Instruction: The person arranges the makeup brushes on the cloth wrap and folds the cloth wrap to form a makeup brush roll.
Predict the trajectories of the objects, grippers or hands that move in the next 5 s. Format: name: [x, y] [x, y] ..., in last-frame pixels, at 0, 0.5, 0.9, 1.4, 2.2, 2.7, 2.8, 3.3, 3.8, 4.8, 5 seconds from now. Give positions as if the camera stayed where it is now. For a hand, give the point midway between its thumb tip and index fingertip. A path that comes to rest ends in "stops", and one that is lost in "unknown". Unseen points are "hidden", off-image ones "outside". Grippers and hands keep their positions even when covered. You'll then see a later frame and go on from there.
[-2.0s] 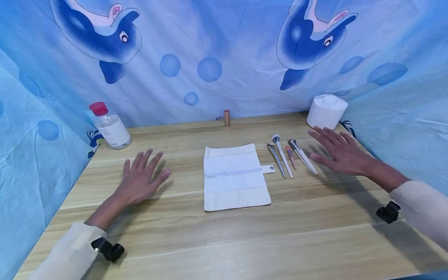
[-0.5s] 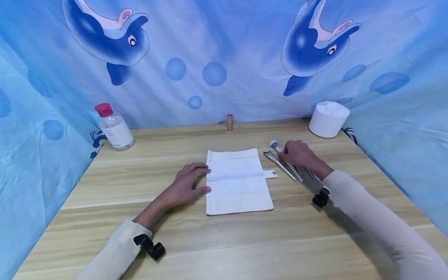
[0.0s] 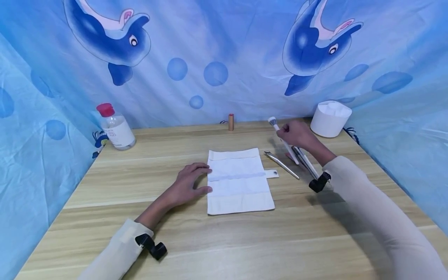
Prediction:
large white makeup brush with fluffy gray head: [283, 140] [262, 133] [241, 134] [221, 142] [214, 153] [215, 162] [215, 162] [216, 162] [216, 162] [216, 174] [216, 178]
right hand: [279, 135] [255, 124] [235, 124] [216, 131] [209, 145] [210, 149] [210, 150] [211, 145] [211, 147] [213, 163] [213, 166]

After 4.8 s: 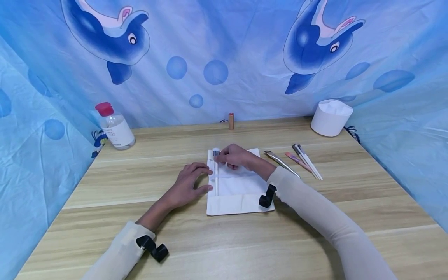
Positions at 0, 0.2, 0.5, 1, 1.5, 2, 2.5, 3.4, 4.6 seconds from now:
silver flat makeup brush: [281, 163] [281, 163] [281, 163] [281, 163] [281, 163] [281, 163] [283, 164] [269, 144] [232, 147]
right hand: [214, 162] [214, 166] [215, 167] [220, 158] [258, 143] [275, 153] [272, 158] [261, 136] [226, 138]

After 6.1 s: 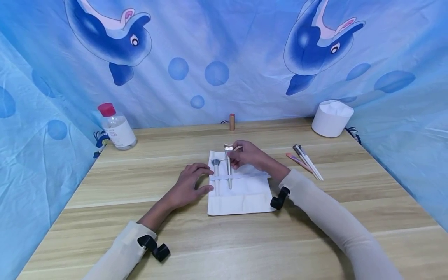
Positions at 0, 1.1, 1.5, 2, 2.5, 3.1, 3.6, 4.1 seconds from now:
silver flat makeup brush: [230, 166] [230, 174] [230, 179] [231, 183] stops
right hand: [225, 153] [227, 161] [228, 166] [227, 171] [242, 154] [287, 145] [293, 156] [291, 159]

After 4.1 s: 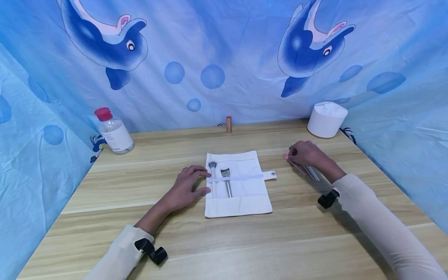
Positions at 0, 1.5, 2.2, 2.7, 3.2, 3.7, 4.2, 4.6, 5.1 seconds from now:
small pink makeup brush: [295, 164] [257, 157] [257, 167] [259, 176] [260, 181] stops
right hand: [287, 160] [254, 149] [253, 160] [256, 167] [259, 170] [284, 147] [300, 151] [302, 155] [302, 156]

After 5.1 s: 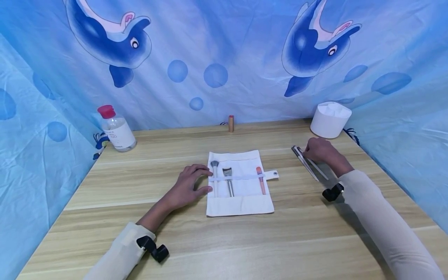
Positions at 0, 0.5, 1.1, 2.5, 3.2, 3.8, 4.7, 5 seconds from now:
thin white makeup brush: [314, 164] [311, 159] [298, 150] [256, 149] [239, 151] [237, 164] [239, 181] [239, 182]
right hand: [304, 156] [303, 151] [294, 142] [252, 137] [235, 140] [232, 153] [235, 174] [242, 164]

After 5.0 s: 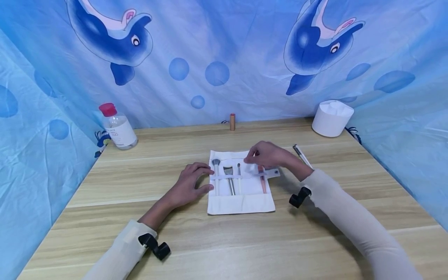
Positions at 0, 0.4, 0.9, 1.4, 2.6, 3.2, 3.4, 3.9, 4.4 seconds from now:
thin white makeup brush: [305, 159] [305, 159] [305, 159] [310, 162] [292, 147] [271, 143] [263, 144] [247, 147] [242, 153]
right hand: [243, 162] [272, 145] [299, 148] [301, 154] [288, 135] [266, 128] [259, 129] [244, 132] [238, 141]

